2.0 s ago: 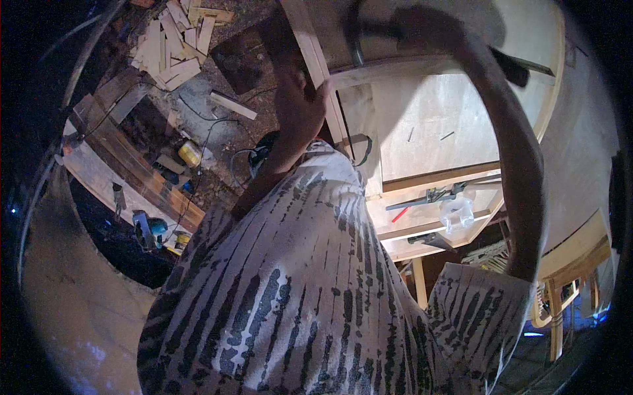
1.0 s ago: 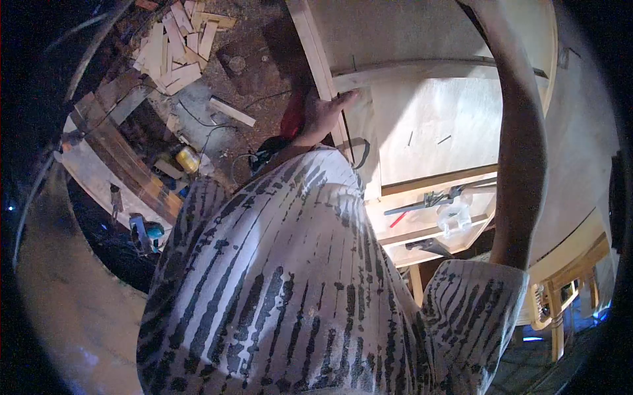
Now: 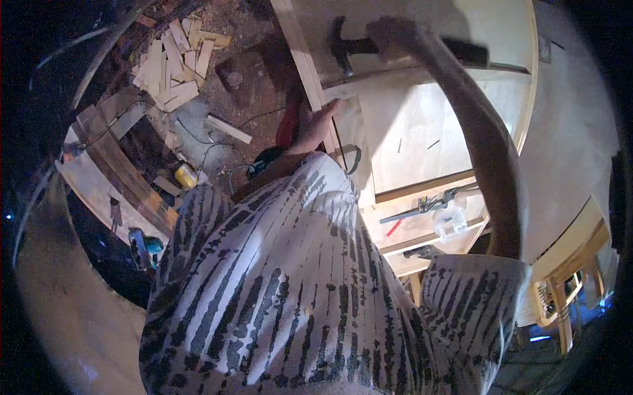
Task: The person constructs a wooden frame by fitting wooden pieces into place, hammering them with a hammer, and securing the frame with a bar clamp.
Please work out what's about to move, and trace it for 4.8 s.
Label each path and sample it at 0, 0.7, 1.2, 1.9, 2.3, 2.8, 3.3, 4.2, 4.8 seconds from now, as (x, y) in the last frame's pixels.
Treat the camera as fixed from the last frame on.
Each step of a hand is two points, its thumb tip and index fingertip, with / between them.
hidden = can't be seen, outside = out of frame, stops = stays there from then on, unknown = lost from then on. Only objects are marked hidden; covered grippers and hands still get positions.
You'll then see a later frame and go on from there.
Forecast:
claw hammer with dark handle: (374, 46) (371, 42) (376, 48) (383, 57) (406, 138) (405, 146) (399, 146) stops
left hand: (345, 98)/(327, 87) (342, 97)/(333, 94) (339, 98)/(326, 96) (357, 107)/(344, 100) (376, 133)/(362, 119) (338, 136)/(325, 123) (302, 114)/(292, 106) (275, 108)/(291, 100) (206, 74)/(231, 77)
right hand: (384, 41)/(379, 31) (380, 32)/(374, 27) (369, 13)/(359, 4) (415, 75)/(420, 64) (418, 198)/(426, 193) (405, 194)/(420, 191) (298, 147)/(339, 128) (265, 139)/(299, 136) (245, 101)/(260, 94)

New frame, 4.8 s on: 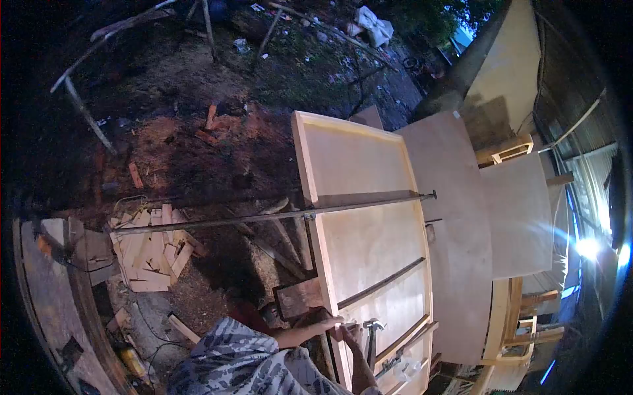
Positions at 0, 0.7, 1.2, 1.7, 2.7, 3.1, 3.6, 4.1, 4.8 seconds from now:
left hand: (340, 312)/(339, 314) (347, 315)/(345, 317) (369, 317)/(366, 314) (370, 326)/(367, 326) (392, 333)/(383, 332) (384, 324)/(376, 321) (379, 328)/(373, 326) (390, 329)/(379, 324) (385, 315)/(382, 314)
right hand: (342, 327)/(347, 323) (349, 325)/(349, 319) (373, 337)/(384, 334) (370, 346)/(384, 339) (402, 352)/(408, 345) (406, 346)/(411, 340) (418, 343)/(423, 338) (411, 339)/(413, 334) (421, 326)/(421, 325)

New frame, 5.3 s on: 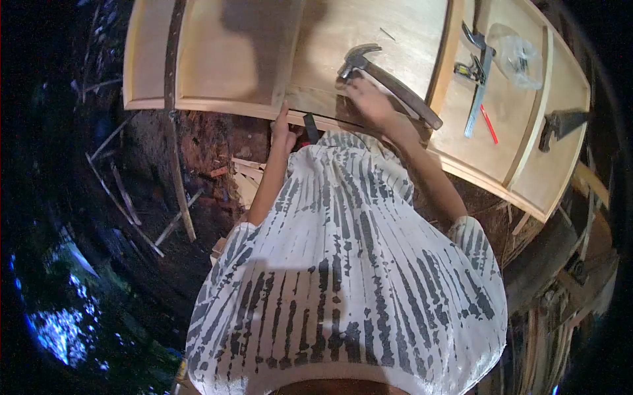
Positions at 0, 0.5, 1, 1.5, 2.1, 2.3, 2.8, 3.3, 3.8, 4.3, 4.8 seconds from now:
claw hammer with dark handle: (388, 83) (388, 83) (388, 83) (402, 92) (425, 111) (453, 153) (436, 166) (437, 148) (468, 165) stops
left hand: (286, 102)/(292, 106) (313, 99)/(314, 106) (314, 128)/(315, 133) (315, 125)/(310, 135) (417, 157)/(421, 135) (412, 145)/(411, 122) (416, 149)/(414, 124) (416, 148)/(415, 124) (309, 119)/(290, 114) (288, 118)/(293, 118) (304, 115)/(311, 118)
right hand: (353, 102)/(350, 84) (373, 111)/(375, 90) (426, 137)/(437, 125) (446, 147)/(455, 141) (432, 133)/(439, 126) (451, 163)/(454, 158) (439, 174)/(444, 172) (441, 165)/(446, 165) (463, 170)/(469, 168) (447, 162)/(441, 156) (441, 161)/(437, 156)

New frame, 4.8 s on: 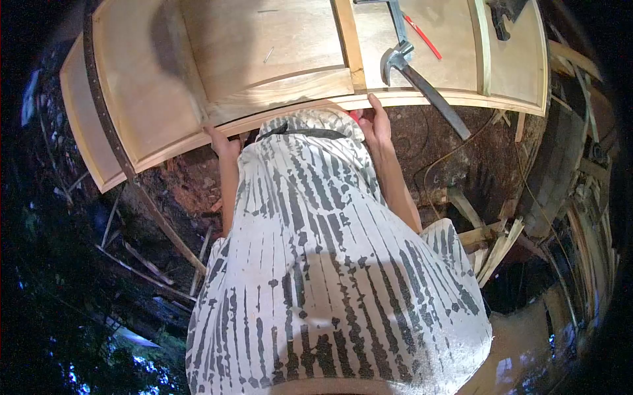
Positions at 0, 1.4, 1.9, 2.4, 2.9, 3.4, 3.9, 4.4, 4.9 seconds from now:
left hand: (202, 123)/(218, 119) (191, 120)/(207, 114) (173, 134)/(184, 116) (163, 148)/(175, 133) (164, 151)/(174, 140) (159, 157)/(173, 135) (174, 142)/(188, 127) (327, 103)/(311, 89) (421, 121)/(423, 101)
right hand: (369, 97)/(364, 93) (365, 98)/(357, 90) (349, 100)/(338, 100) (340, 102)/(329, 100) (354, 115)/(344, 111) (363, 117)/(349, 110) (382, 98)/(366, 93) (397, 91)/(389, 90) (457, 172)/(452, 170)

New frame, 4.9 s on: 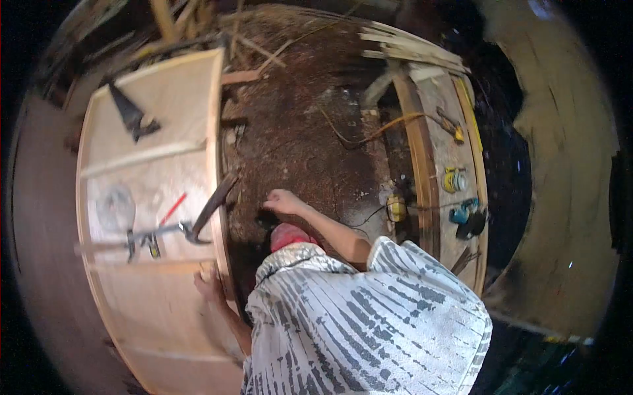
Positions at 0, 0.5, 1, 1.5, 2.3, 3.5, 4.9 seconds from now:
thick wooden block with grey streaks: hidden (336, 235) (336, 235) (336, 235) (336, 235) (344, 201) (235, 277)
left hand: (216, 269)/(200, 270) (230, 269)/(222, 272) (240, 246)/(232, 256) (319, 181)/(299, 182) (310, 203)/(293, 201) (220, 260)/(202, 266) (206, 331)/(186, 331)
right hand: (268, 208)/(274, 204) (387, 264)/(388, 265) (404, 202)/(403, 203) (405, 191)/(405, 192) (358, 211)/(359, 213) (399, 203)/(375, 209) (245, 284)/(224, 280)

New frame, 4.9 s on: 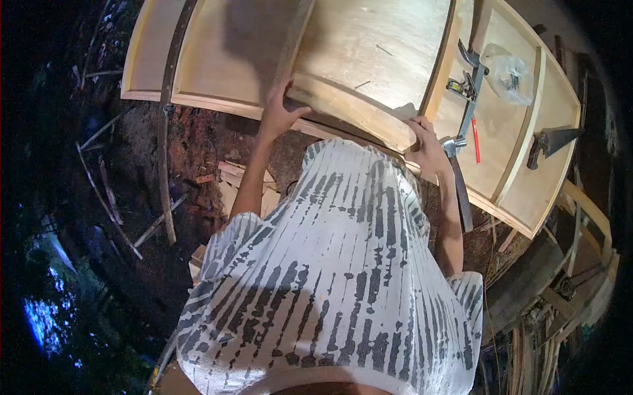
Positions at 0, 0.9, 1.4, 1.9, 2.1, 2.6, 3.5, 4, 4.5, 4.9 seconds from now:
thick wooden block with grey streaks: (351, 111) (357, 124) (356, 124) (358, 124) (354, 122) (289, 56) (356, 104) (428, 21) outside outside
left hand: (306, 109)/(289, 78) (301, 111)/(287, 96) (309, 110)/(302, 94) (295, 110)/(289, 93) (294, 112)/(285, 93) (267, 113)/(251, 101) (312, 90)/(304, 75) (343, 36)/(318, 7) (372, 7)/outside (394, 7)/outside
right hand: (411, 153)/(406, 124) (415, 153)/(428, 128) (425, 148)/(434, 133) (414, 145)/(426, 131) (411, 143)/(421, 129) (394, 154)/(420, 133) (409, 145)/(416, 117) (478, 78)/(496, 59) outside outside

